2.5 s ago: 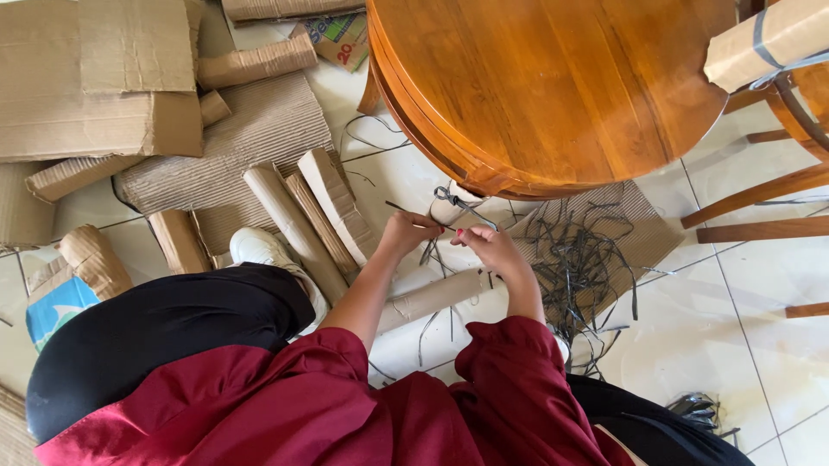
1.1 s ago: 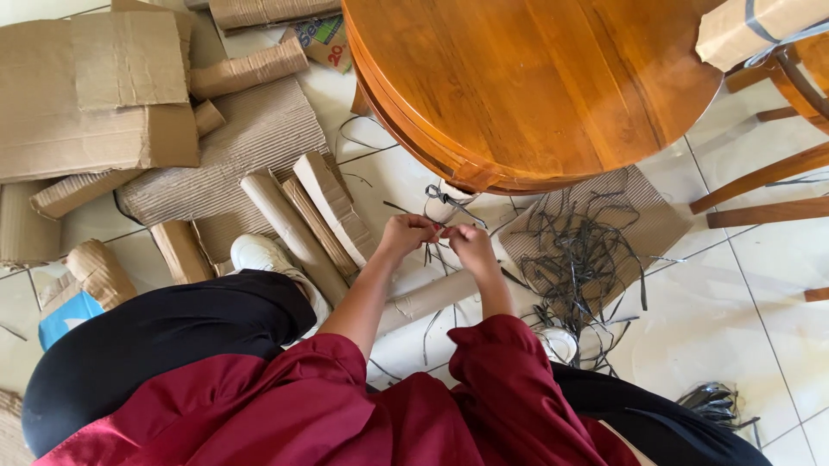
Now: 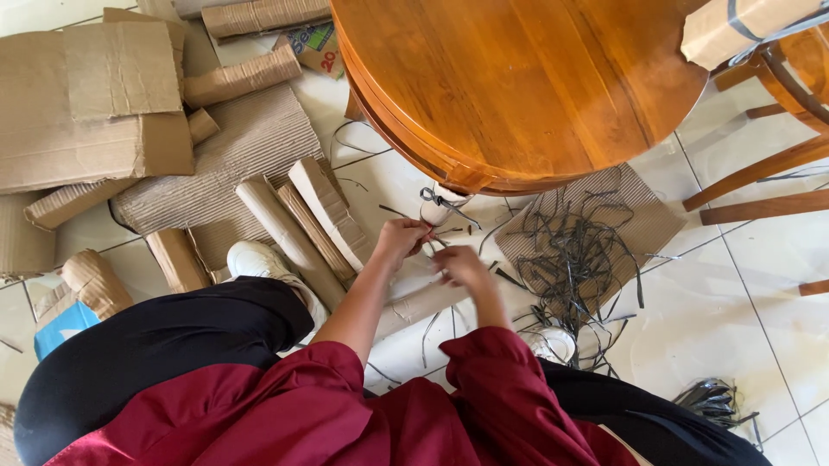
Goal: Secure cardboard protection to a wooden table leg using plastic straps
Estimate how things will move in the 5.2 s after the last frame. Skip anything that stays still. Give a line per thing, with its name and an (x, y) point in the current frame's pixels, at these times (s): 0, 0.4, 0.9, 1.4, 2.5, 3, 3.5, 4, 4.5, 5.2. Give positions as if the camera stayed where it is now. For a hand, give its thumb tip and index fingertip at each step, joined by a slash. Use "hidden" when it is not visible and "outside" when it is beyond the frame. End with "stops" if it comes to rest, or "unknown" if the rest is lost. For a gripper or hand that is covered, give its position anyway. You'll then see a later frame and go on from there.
right hand: (437, 255)/(436, 256) (433, 228)/(427, 236) (430, 237)/(428, 245) (434, 243)/(434, 240) (438, 234)/(449, 231) (440, 233)/(448, 227) (436, 242)/(435, 235) (444, 256)/(434, 255) (460, 246)/(449, 243) (455, 249)/(446, 247)

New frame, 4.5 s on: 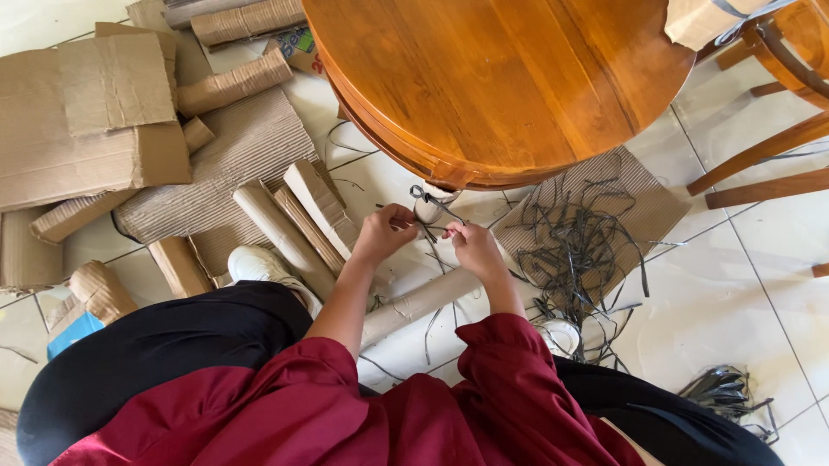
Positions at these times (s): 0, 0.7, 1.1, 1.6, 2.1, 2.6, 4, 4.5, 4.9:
left hand: (416, 231)/(410, 223) (421, 229)/(417, 224) (417, 225)/(418, 220) (415, 233)/(415, 227) (410, 224)/(410, 226) (410, 218)/(409, 221) (416, 225)/(420, 229) (406, 252)/(403, 261) (425, 269)/(399, 273)
right hand: (454, 237)/(443, 236) (449, 241)/(440, 239) (448, 243)/(438, 242) (447, 244)/(438, 243) (445, 251)/(432, 254) (441, 252)/(432, 261) (449, 278)/(443, 274) (461, 276)/(453, 274) (459, 274)/(460, 267)

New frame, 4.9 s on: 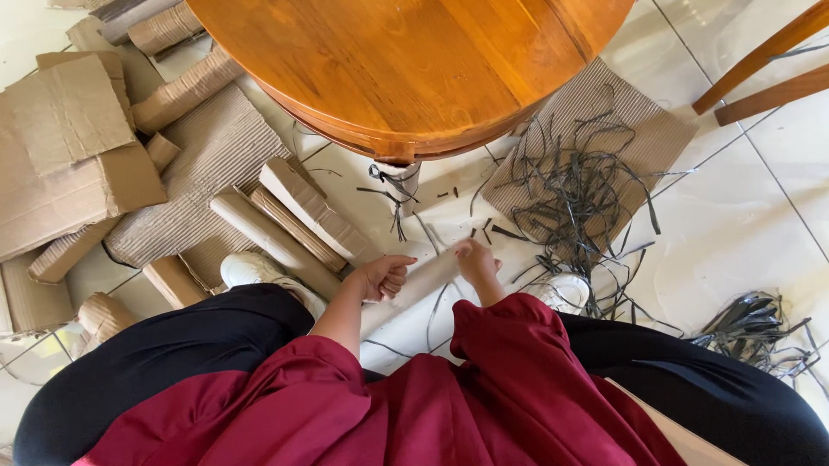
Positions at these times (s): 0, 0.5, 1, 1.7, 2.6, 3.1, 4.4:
dark plastic strap: hidden (494, 234) (471, 211) (398, 232) (409, 185) (402, 213) (406, 223)
long rolled cardboard sleeve: (413, 286) (413, 309) stops
left hand: (413, 261)/(387, 269) (410, 243)/(414, 257) (423, 242)/(427, 238) (370, 229)/(381, 229) (383, 186)/(388, 168) (383, 224)/(387, 219) (404, 221)/(402, 220)
right hand: (459, 253)/(459, 246) (486, 253)/(487, 245) (468, 248)/(471, 223) (423, 250)/(421, 243) (423, 182)/(423, 178) (433, 224)/(420, 215) (406, 230)/(415, 215)

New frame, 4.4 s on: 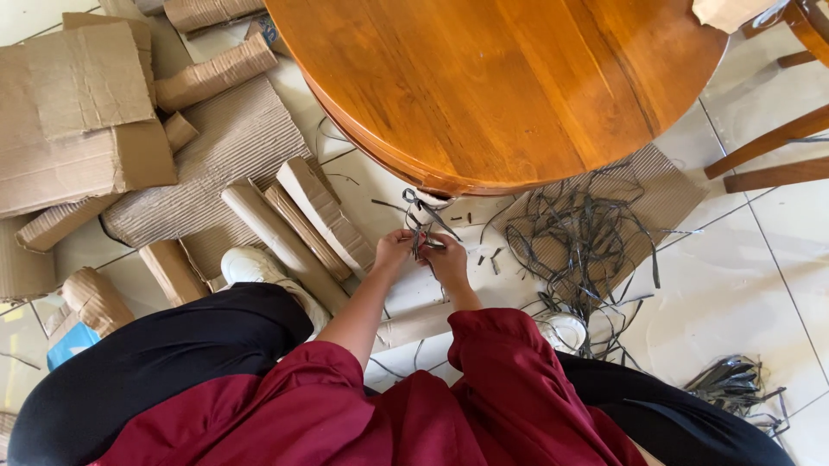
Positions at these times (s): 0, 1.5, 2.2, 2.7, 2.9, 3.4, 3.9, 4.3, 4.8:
dark plastic strap: (420, 239) (422, 238) (419, 239) (429, 230) (440, 246) (421, 241) (431, 211) (426, 215) (415, 251)
left hand: (418, 238)/(416, 236) (422, 245)/(418, 235) (402, 235)/(404, 231) (367, 219)/(372, 228) (360, 207)/(364, 215) (403, 230)/(406, 229) (404, 218)/(406, 201) (406, 211)/(411, 206) (410, 250)/(406, 246)
right hand: (420, 247)/(430, 233) (434, 233)/(431, 232) (427, 249)/(423, 249) (448, 240)/(447, 246) (463, 253)/(459, 250) (434, 264)/(425, 266) (454, 217)/(452, 216) (439, 226)/(440, 221) (419, 257)/(418, 255)

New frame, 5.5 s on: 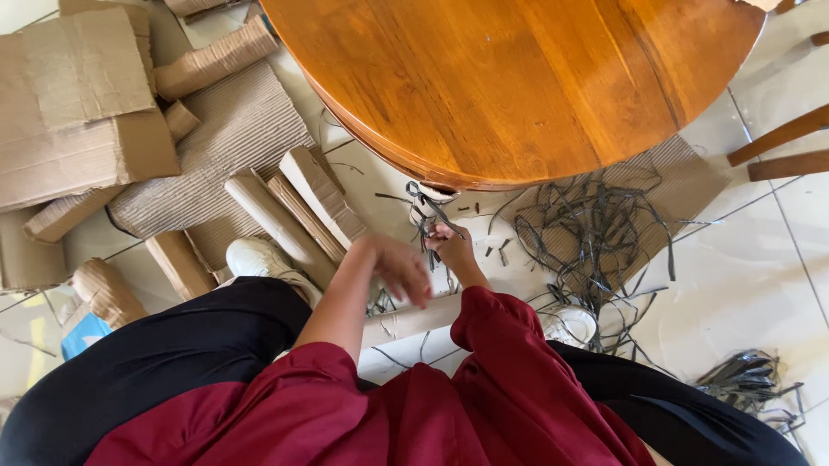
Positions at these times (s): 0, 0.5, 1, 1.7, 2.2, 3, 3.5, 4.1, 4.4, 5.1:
left hand: (426, 292)/(430, 293) (422, 231)/(421, 229) (423, 219)/(399, 213) (421, 225)/(421, 222) (430, 236)/(424, 230) (398, 225)/(403, 223) (417, 226)/(418, 228) (420, 230)/(417, 228) stops
right hand: (426, 242)/(431, 232) (426, 237)/(431, 234) (426, 236)/(431, 229) (434, 227)/(434, 223) (430, 234)/(429, 231) (452, 215)/(441, 215) (449, 218)/(447, 218) (434, 233)/(440, 231) (425, 244)/(425, 244) (429, 231)/(432, 227)

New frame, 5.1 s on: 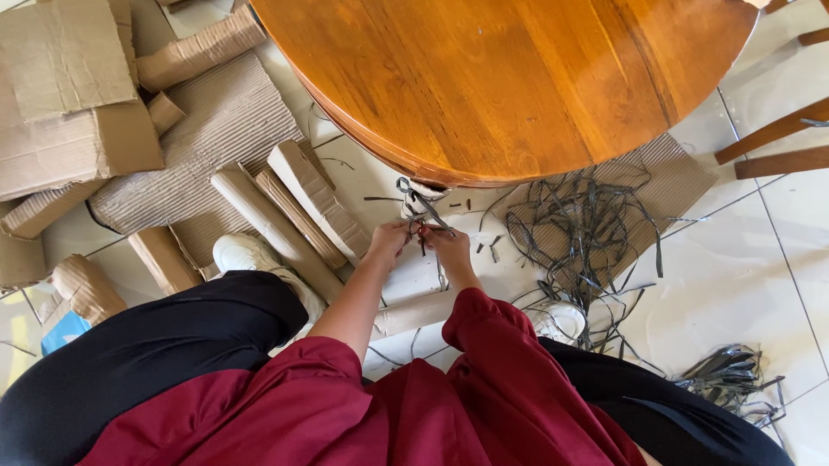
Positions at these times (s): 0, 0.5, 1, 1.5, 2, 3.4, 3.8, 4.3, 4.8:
right hand: (420, 230)/(424, 226) (420, 229)/(426, 229) (421, 227)/(423, 224) (419, 227)/(425, 224) (413, 230)/(414, 229) (425, 227)/(425, 225) (428, 230)/(429, 229) (430, 236)/(430, 234) (437, 230)/(436, 227)

